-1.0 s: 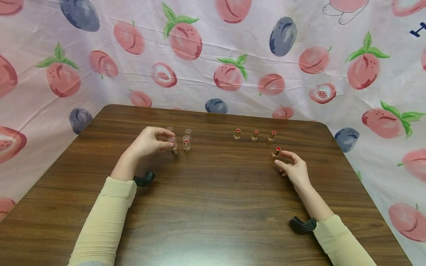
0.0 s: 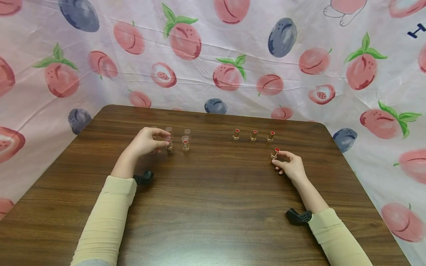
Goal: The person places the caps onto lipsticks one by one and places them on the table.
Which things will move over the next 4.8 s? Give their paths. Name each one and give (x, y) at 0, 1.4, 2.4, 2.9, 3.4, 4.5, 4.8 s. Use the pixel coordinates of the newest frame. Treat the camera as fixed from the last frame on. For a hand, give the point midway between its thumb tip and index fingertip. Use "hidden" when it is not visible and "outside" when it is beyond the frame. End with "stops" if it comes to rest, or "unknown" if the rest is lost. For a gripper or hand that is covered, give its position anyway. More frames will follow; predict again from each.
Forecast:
red lipstick in gold tube: (275, 154) (277, 151) (273, 148) (268, 148) (264, 147) (253, 144) (251, 143)
clear plastic lipstick cap: hidden (151, 147) (151, 147) (150, 146) (150, 147) (161, 132) (172, 128)
left hand: (163, 140) (158, 134) (145, 138) (143, 142) (143, 145) (155, 129) (167, 127)
right hand: (266, 156) (266, 155) (262, 152) (258, 152) (254, 150) (244, 148) (242, 149)

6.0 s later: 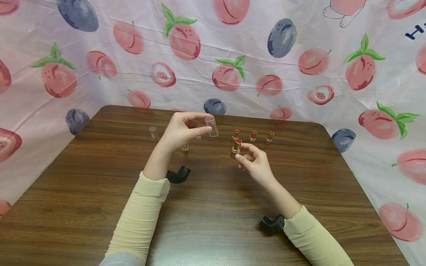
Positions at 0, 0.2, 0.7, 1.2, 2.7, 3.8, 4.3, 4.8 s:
clear plastic lipstick cap: (212, 126) (218, 126) (224, 128) (229, 133) (233, 139) (236, 142) (234, 143) (231, 144)
left hand: (204, 124) (209, 124) (217, 126) (222, 130) (227, 136) (229, 141) (227, 141) (224, 142)

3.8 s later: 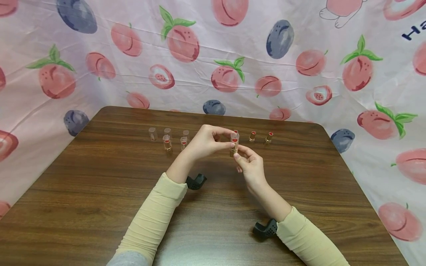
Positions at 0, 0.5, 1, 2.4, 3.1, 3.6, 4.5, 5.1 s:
red lipstick in gold tube: (234, 146) (232, 147) (229, 148) (194, 153) (169, 154) (157, 151) (154, 149) (152, 148)
clear plastic lipstick cap: (234, 142) (232, 142) (229, 144) (194, 149) (168, 151) (156, 147) (153, 146) (151, 145)
left hand: (228, 140) (225, 141) (223, 142) (187, 151) (162, 151) (149, 147) (147, 144) (145, 143)
right hand: (226, 150) (224, 151) (221, 153) (248, 142) (266, 139) (267, 139) (263, 138) (262, 139)

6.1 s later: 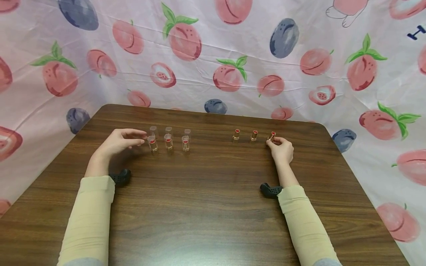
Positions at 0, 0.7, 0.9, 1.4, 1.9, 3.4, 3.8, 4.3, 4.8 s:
red lipstick in gold tube: (272, 137) (275, 139) (276, 141) (271, 143) (268, 148) (256, 157) (254, 157) (252, 157) (244, 157)
clear plastic lipstick cap: (154, 132) (154, 132) (154, 132) (153, 132) (153, 132) (147, 114) (164, 115) (185, 122) (203, 126)
left hand: (138, 137) (143, 129) (146, 130) (149, 131) (148, 132) (140, 112) (157, 114) (179, 120) (196, 124)
right hand: (262, 139) (265, 142) (265, 143) (260, 146) (256, 152) (246, 161) (245, 162) (242, 161) (235, 162)

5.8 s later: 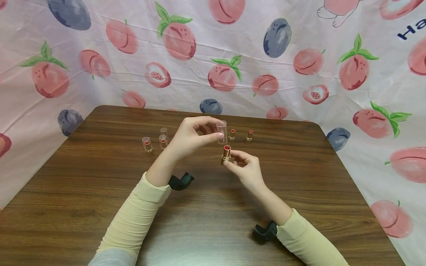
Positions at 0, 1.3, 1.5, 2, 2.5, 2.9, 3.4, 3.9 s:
red lipstick in gold tube: (226, 154) (228, 151) (228, 151) (226, 154) (225, 155) (223, 157) (215, 157) (187, 156)
clear plastic lipstick cap: (222, 132) (229, 144) (228, 144) (227, 149) (226, 151) (223, 153) (215, 153) (186, 152)
left hand: (216, 131) (224, 141) (223, 143) (222, 148) (220, 151) (217, 154) (209, 154) (180, 154)
right hand: (218, 158) (221, 153) (220, 154) (220, 156) (219, 157) (216, 160) (218, 159) (237, 145)

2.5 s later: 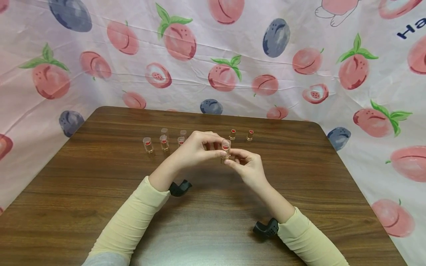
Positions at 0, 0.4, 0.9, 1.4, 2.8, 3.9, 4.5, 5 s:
red lipstick in gold tube: (225, 154) (223, 156) (214, 156) (187, 155) (136, 139) (134, 123) (142, 124) (146, 128)
clear plastic lipstick cap: (226, 151) (223, 152) (214, 152) (186, 152) (134, 136) (133, 120) (140, 121) (145, 125)
left hand: (220, 150) (216, 153) (209, 153) (180, 153) (128, 132) (126, 117) (133, 117) (139, 122)
right hand: (218, 157) (216, 159) (218, 158) (237, 144) (247, 136) (242, 137) stops

